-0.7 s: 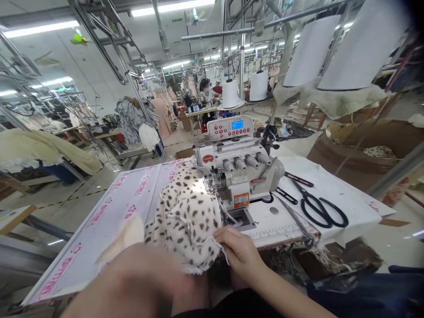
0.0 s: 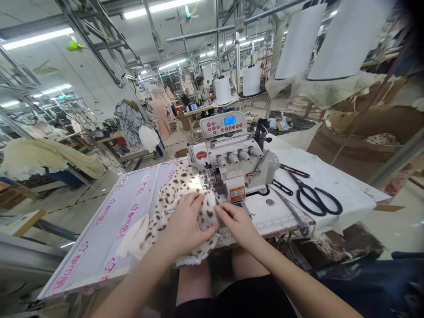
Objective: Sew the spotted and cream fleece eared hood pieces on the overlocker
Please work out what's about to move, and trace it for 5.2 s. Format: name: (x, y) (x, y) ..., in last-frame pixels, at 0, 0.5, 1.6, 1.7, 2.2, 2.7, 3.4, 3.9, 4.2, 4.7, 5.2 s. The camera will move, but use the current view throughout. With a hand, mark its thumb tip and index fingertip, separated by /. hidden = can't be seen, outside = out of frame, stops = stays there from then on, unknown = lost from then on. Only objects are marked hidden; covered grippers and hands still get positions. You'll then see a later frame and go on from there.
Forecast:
spotted and cream fleece eared hood: (180, 210) (182, 208) (179, 206) (179, 205) (186, 210) (186, 210) (176, 216) (156, 229) (159, 220) (164, 214) (163, 208)
left hand: (214, 224)/(208, 196) (208, 213)/(203, 196) (210, 203)/(211, 198) (210, 204)/(212, 198) (190, 205)/(196, 203) (156, 217)/(162, 213) (179, 255)/(181, 235) (137, 225)/(140, 222) (133, 182)/(136, 183) (147, 165)/(150, 163) (148, 160)/(152, 157)
right hand: (215, 209)/(219, 221) (217, 213)/(217, 218) (210, 214)/(208, 219) (210, 216)/(208, 219) (214, 227)/(209, 212) (136, 282)/(136, 233) (198, 242)/(187, 231) (192, 212)/(181, 197) (193, 198)/(194, 201) (196, 187)/(197, 182) (197, 186)/(201, 183)

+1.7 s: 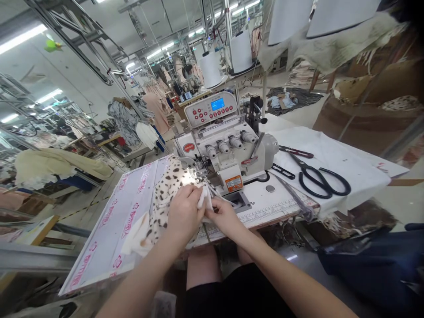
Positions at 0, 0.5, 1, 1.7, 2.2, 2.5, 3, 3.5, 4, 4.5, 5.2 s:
spotted and cream fleece eared hood: (171, 203) (177, 208) (177, 208) (168, 215) (144, 232) (150, 221) (157, 213) (155, 207) (157, 208) (154, 233) (177, 205)
left hand: (202, 199)/(204, 192) (181, 202)/(188, 200) (145, 219)/(152, 214) (174, 253)/(176, 233) (121, 232)/(128, 227) (116, 186)/(123, 186) (133, 165)/(137, 163) (131, 160)/(138, 157) (130, 159)/(138, 156) (162, 234)/(177, 201) (193, 204)/(202, 193)
right hand: (206, 210)/(204, 213) (207, 223)/(202, 208) (127, 287)/(124, 238) (193, 239)/(181, 229) (180, 211)/(166, 197) (182, 195)/(185, 198) (186, 183)/(187, 177) (186, 182)/(191, 178) (187, 181)/(192, 180) (198, 217)/(188, 216) (201, 214)/(203, 220)

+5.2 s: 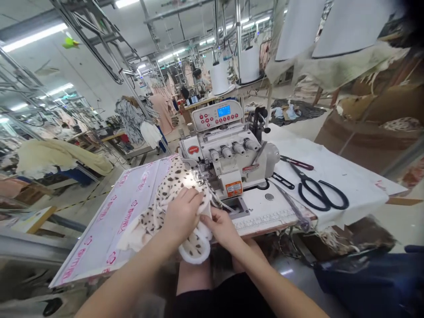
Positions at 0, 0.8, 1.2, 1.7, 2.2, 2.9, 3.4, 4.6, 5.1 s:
spotted and cream fleece eared hood: (178, 205) (175, 203) (177, 203) (179, 203) (177, 203) (174, 201) (177, 202) (184, 211) (186, 210)
left hand: (193, 205)/(202, 195) (198, 199)/(206, 193) (195, 197)/(203, 189) (194, 200)/(203, 192) (197, 203)/(203, 194) (198, 198)/(204, 191) (189, 223)/(188, 209) (198, 207)/(202, 203) (199, 208)/(207, 205)
right hand: (200, 215)/(201, 221) (207, 216)/(215, 226) (207, 212)/(212, 219) (209, 217)/(208, 221) (210, 218)/(215, 225) (208, 217)/(212, 222) (204, 221)/(204, 221) (208, 226)/(215, 237) (208, 230)/(220, 241)

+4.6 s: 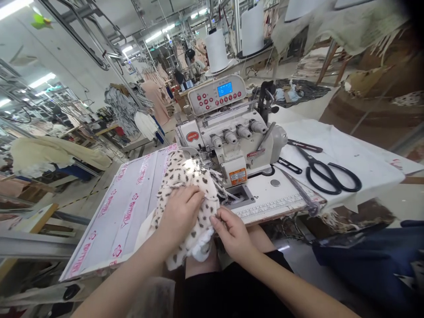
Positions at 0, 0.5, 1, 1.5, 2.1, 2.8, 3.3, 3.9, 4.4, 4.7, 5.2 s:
spotted and cream fleece eared hood: (187, 203) (188, 203) (181, 197) (180, 193) (185, 205) (190, 199) (188, 198) stops
left hand: (201, 198)/(205, 194) (202, 200)/(210, 196) (198, 192)/(210, 189) (195, 226)/(191, 216) (186, 219)/(177, 210) (192, 211)/(201, 193) (202, 207)/(210, 196) (194, 190)/(201, 182) (194, 202)/(202, 190) (198, 200)/(206, 190) (200, 191)/(206, 183)
right hand: (213, 217)/(221, 228) (214, 222)/(227, 233) (211, 208)/(222, 217) (213, 200)/(211, 200) (204, 224)/(202, 219) (209, 225)/(209, 222) (209, 223)/(207, 229) (209, 227)/(208, 213) unknown

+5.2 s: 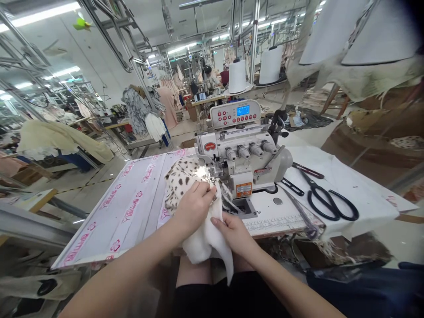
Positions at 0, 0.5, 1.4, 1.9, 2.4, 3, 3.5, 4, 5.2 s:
spotted and cream fleece eared hood: (195, 203) (195, 202) (197, 202) (182, 210) (187, 212) (192, 213) (191, 216) (180, 236) (124, 268)
left hand: (210, 197)/(215, 190) (210, 197)/(214, 194) (196, 198)/(204, 191) (185, 256)/(193, 255) (220, 257)/(219, 252) (207, 193)/(212, 185) (194, 223)/(200, 211) outside/(201, 291) (135, 302)/(152, 284)
right hand: (214, 219)/(216, 229) (217, 217)/(218, 228) (215, 210)/(217, 218) (197, 228)/(197, 213) (214, 232)/(217, 244) (217, 226)/(232, 237) (209, 279)/(212, 286) outside outside

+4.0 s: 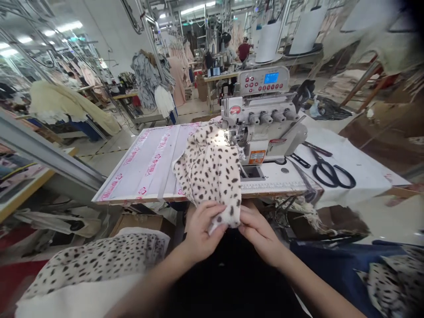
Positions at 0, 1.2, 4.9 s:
spotted and cream fleece eared hood: (209, 172) (189, 162) (208, 143)
left hand: (225, 225)/(225, 206) (199, 180)/(204, 179) unknown
right hand: (239, 224)/(229, 232) (212, 185)/(211, 191) (243, 172)/(234, 176)

